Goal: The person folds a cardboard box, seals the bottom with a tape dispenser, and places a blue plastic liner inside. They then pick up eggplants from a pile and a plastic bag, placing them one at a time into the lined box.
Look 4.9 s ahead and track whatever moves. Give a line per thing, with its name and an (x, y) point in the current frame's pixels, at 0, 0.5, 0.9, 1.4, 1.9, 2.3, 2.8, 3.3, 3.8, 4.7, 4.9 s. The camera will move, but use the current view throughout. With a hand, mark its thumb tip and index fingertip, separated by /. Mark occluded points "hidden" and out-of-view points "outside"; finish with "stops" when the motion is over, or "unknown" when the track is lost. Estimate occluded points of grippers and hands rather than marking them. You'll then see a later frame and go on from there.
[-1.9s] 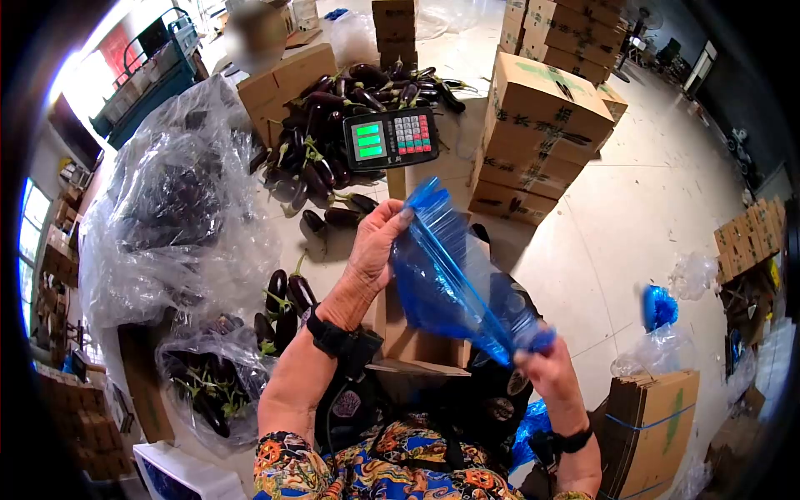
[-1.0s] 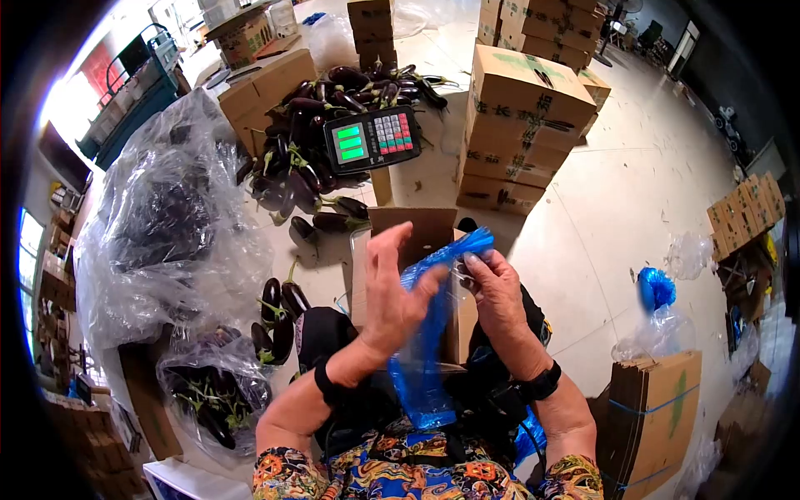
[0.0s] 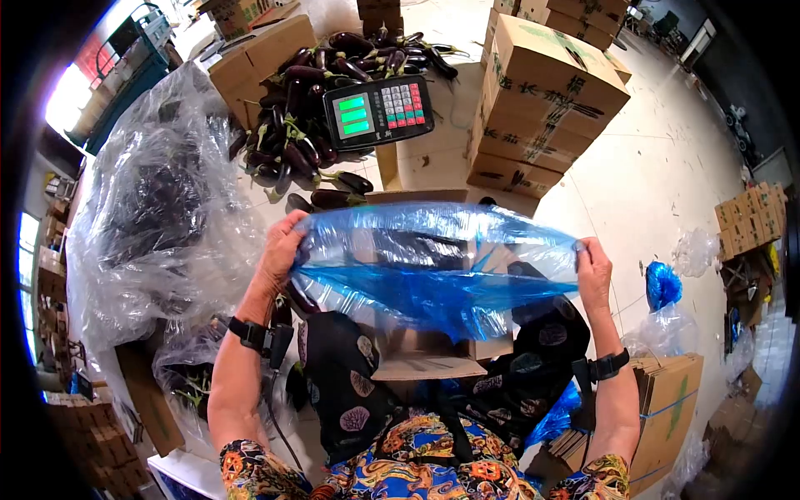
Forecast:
blue plastic liner bag: (435, 269) (425, 219) (428, 259) (429, 229) (432, 252) (425, 229) (416, 243) (423, 303) (423, 281) stops
left hand: (312, 222)/(317, 226) (322, 183)/(332, 186) (311, 239)/(315, 254) (321, 184)/(325, 183) (330, 259)/(332, 254) (362, 267)/(368, 262) (369, 299)/(385, 260) (384, 407)/(387, 399) (380, 412)/(384, 402) (340, 303)/(349, 309) (331, 302)/(335, 304)
right hand: (581, 247)/(578, 251) (551, 199)/(549, 200) (567, 224)/(568, 230) (555, 190)/(549, 196) (540, 256)/(540, 253) (464, 284)/(465, 274) (480, 301)/(484, 292) (493, 401)/(495, 392) (463, 367)/(455, 357) (451, 369)/(442, 353) (453, 369)/(440, 358)

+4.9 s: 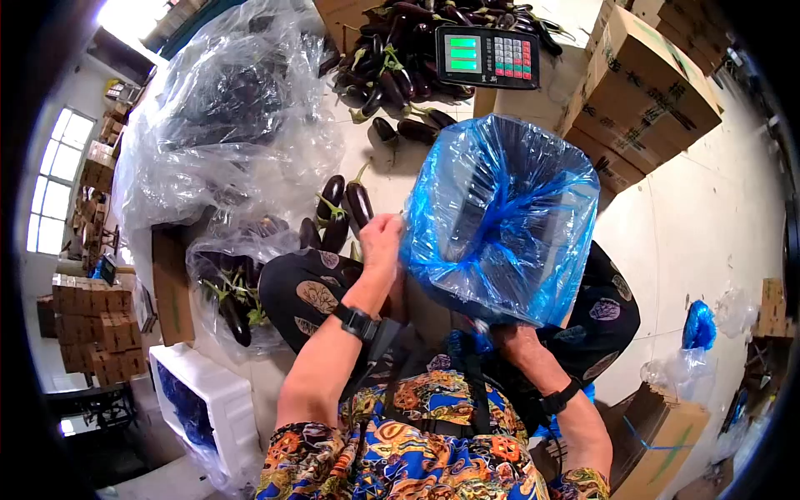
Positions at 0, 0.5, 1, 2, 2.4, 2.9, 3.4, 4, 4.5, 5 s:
blue plastic liner bag: (500, 221) (498, 221) (482, 222) (501, 218) (511, 231) (502, 242) (496, 240) (504, 234) (509, 233) (492, 228)
purple eggplant: (335, 232) (335, 232) (335, 232) (335, 232) (335, 232) (335, 232) (335, 232) (335, 232) (339, 226) (379, 151)
left hand: (401, 218)/(404, 222) (407, 200)/(413, 204) (377, 221)/(373, 221) (312, 300)/(315, 298) (346, 268)/(348, 265) (387, 177)/(397, 166) (491, 199)/(489, 201) (347, 107)/(358, 102) (346, 235)/(331, 217) (400, 178)/(381, 128)
right hand: (498, 325)/(489, 311) (497, 329)/(488, 320) (493, 325)/(487, 308) (534, 240)/(546, 211) (546, 266)/(558, 246) (490, 279)/(486, 269) (530, 317)/(534, 317) (490, 261)/(479, 250) (498, 251)/(487, 241) (478, 156)/(452, 175)

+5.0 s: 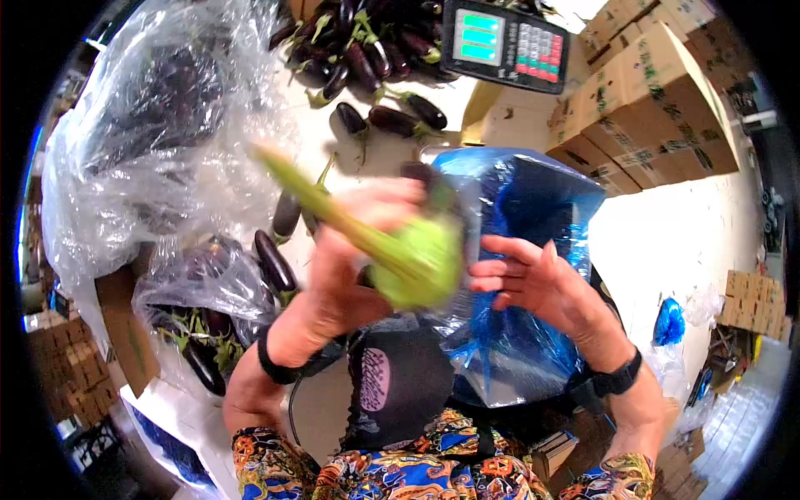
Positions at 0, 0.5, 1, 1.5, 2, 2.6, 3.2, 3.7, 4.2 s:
blue plastic liner bag: (519, 269) (519, 269) (519, 269) (519, 269) (519, 269) (503, 269) (490, 281) (498, 268) (491, 275)
purple eggplant: (406, 237) (556, 277) (523, 268) (495, 260) (472, 254) (472, 254) (472, 254) hidden hidden
purple eggplant: (288, 212) (288, 212) (289, 206) (280, 188) (482, 198) (482, 228) hidden hidden hidden
left hand: (432, 272)/(417, 207) (329, 230)/(330, 218) (294, 232)/(278, 218) (295, 196)/(286, 195) (492, 182)/(492, 186) (510, 256)/(495, 239) (446, 216)/(458, 197) (327, 234)/(311, 232) (334, 228)/(336, 228)
right hand: (544, 242)/(489, 244) (542, 256)/(558, 229) (460, 259)/(453, 249) (480, 265)/(497, 251) (553, 276)/(556, 251) (559, 262)/(565, 242) (479, 332)/(459, 318) (462, 317)/(454, 308) (460, 305)/(452, 296)

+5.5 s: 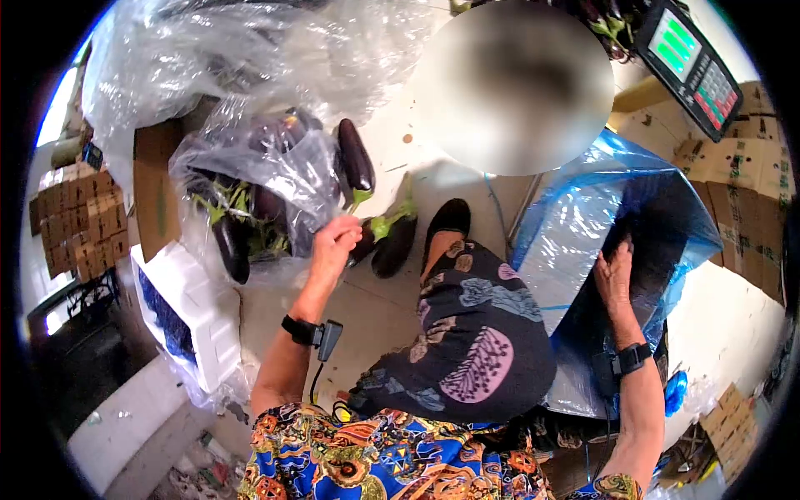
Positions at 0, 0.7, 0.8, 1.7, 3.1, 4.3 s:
purple eggplant: (362, 244) (376, 225) (396, 208) (566, 296) (649, 254) (711, 349)
purple eggplant: (394, 244) (394, 244) (394, 244) (394, 244) (394, 198) (668, 295)
left hand: (354, 233)/(356, 220) (388, 237)/(377, 207) (408, 228)/(399, 185) (457, 214)/(458, 194) (405, 208)/(378, 160) (658, 319)/(671, 264)
right hand: (592, 243)/(624, 226) (606, 240)/(621, 237) (624, 246)/(634, 241) (575, 268)/(600, 235) (633, 273)/(659, 266) (734, 355)/(729, 323)

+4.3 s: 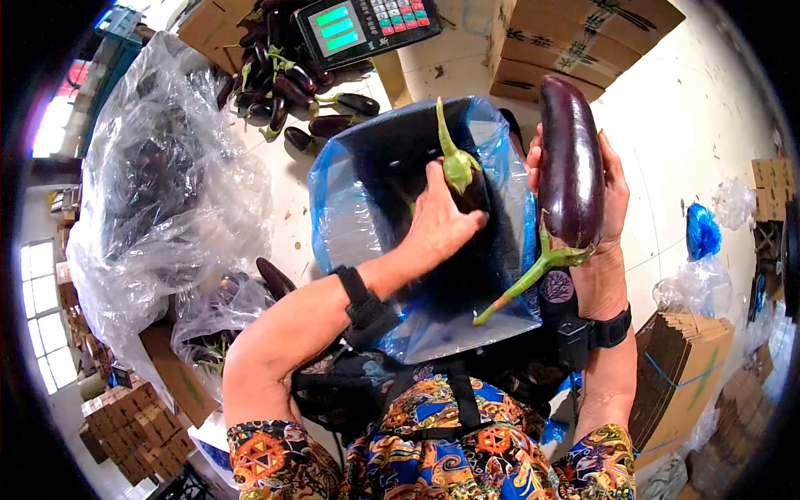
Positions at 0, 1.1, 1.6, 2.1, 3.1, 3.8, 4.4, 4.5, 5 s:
purple eggplant: (570, 169) (599, 174) (588, 176) (570, 176) (424, 192) (432, 230) hidden hidden hidden
purple eggplant: (465, 187) (453, 235) (433, 243) (438, 231) hidden hidden hidden hidden hidden
left hand: (483, 212)/(447, 165) (447, 208)/(431, 194) (425, 223)/(396, 211) (446, 222)/(423, 202) (445, 257)/(422, 201) (274, 289)/(276, 280) (291, 294)/(271, 288) (291, 288)/(267, 287) (300, 290)/(274, 288)
right hand: (602, 136)/(542, 127) (625, 149)/(585, 129) (617, 144)/(567, 136) (601, 141)/(551, 136) (423, 183)/(420, 171) (395, 225)/(404, 193) (463, 199)/(452, 184) (470, 199)/(462, 180) (453, 206)/(440, 183)

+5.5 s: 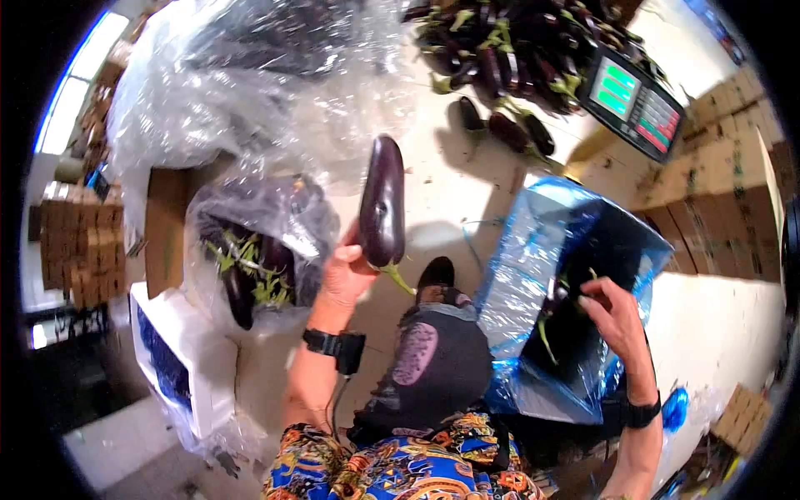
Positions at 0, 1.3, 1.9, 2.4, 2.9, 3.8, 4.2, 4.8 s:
small clear plastic bag of eggplants: (260, 247) (260, 247) (260, 247) (257, 254) (255, 257) (321, 304) (324, 313) (327, 297)
left hand: (353, 249)/(371, 216) (336, 306)/(337, 294) (242, 268)/(214, 253) (219, 219)/(215, 204) (202, 212)/(203, 210) (386, 356)/(387, 357) (402, 370)/(409, 362) (342, 233)/(343, 201)
right hand: (584, 303)/(589, 291) (570, 275)/(589, 264) (577, 308)/(582, 288) (574, 328)/(576, 313) (567, 333)/(567, 320) (514, 317)/(513, 305) (508, 332)/(504, 316) (526, 331)/(525, 317)

